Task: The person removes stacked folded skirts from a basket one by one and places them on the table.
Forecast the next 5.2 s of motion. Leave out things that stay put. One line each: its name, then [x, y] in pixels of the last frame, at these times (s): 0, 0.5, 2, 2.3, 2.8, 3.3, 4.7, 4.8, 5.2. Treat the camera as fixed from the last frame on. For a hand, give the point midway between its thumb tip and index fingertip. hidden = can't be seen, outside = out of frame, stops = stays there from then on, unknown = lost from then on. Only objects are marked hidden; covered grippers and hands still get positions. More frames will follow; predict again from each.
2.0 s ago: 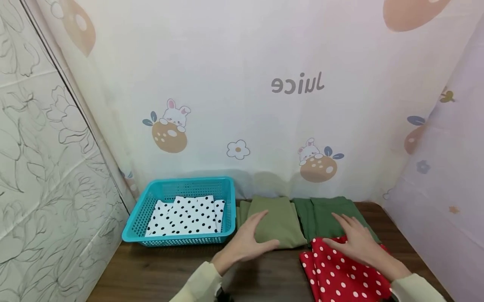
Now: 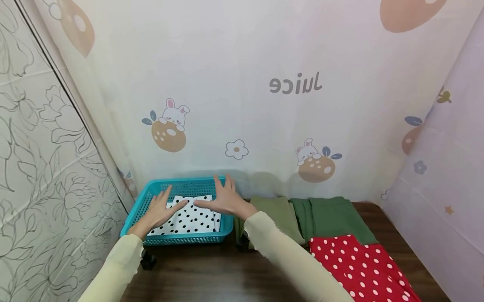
white folded skirt with black polka dots: [187, 217] [187, 217] [189, 215] [190, 214] [189, 214] [190, 213] [205, 202] [210, 203] [223, 205]
left hand: [184, 194] [173, 199] [176, 215] [177, 217] [187, 219] [188, 221] [196, 197] [200, 197] [212, 200]
right hand: [212, 188] [205, 198] [210, 214] [213, 213] [206, 214] [207, 216] [234, 198] [237, 199] [249, 199]

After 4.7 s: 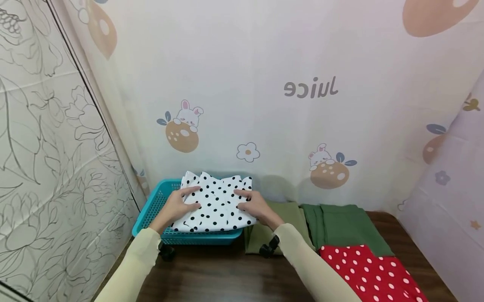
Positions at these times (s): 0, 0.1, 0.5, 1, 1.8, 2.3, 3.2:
white folded skirt with black polka dots: [216, 204] [220, 204] [233, 207] [247, 218] [276, 259] [278, 277] [276, 275]
left hand: [206, 197] [210, 198] [222, 202] [234, 210] [265, 258] [268, 278] [262, 280]
right hand: [243, 201] [247, 202] [259, 202] [274, 211] [306, 253] [308, 276] [309, 283]

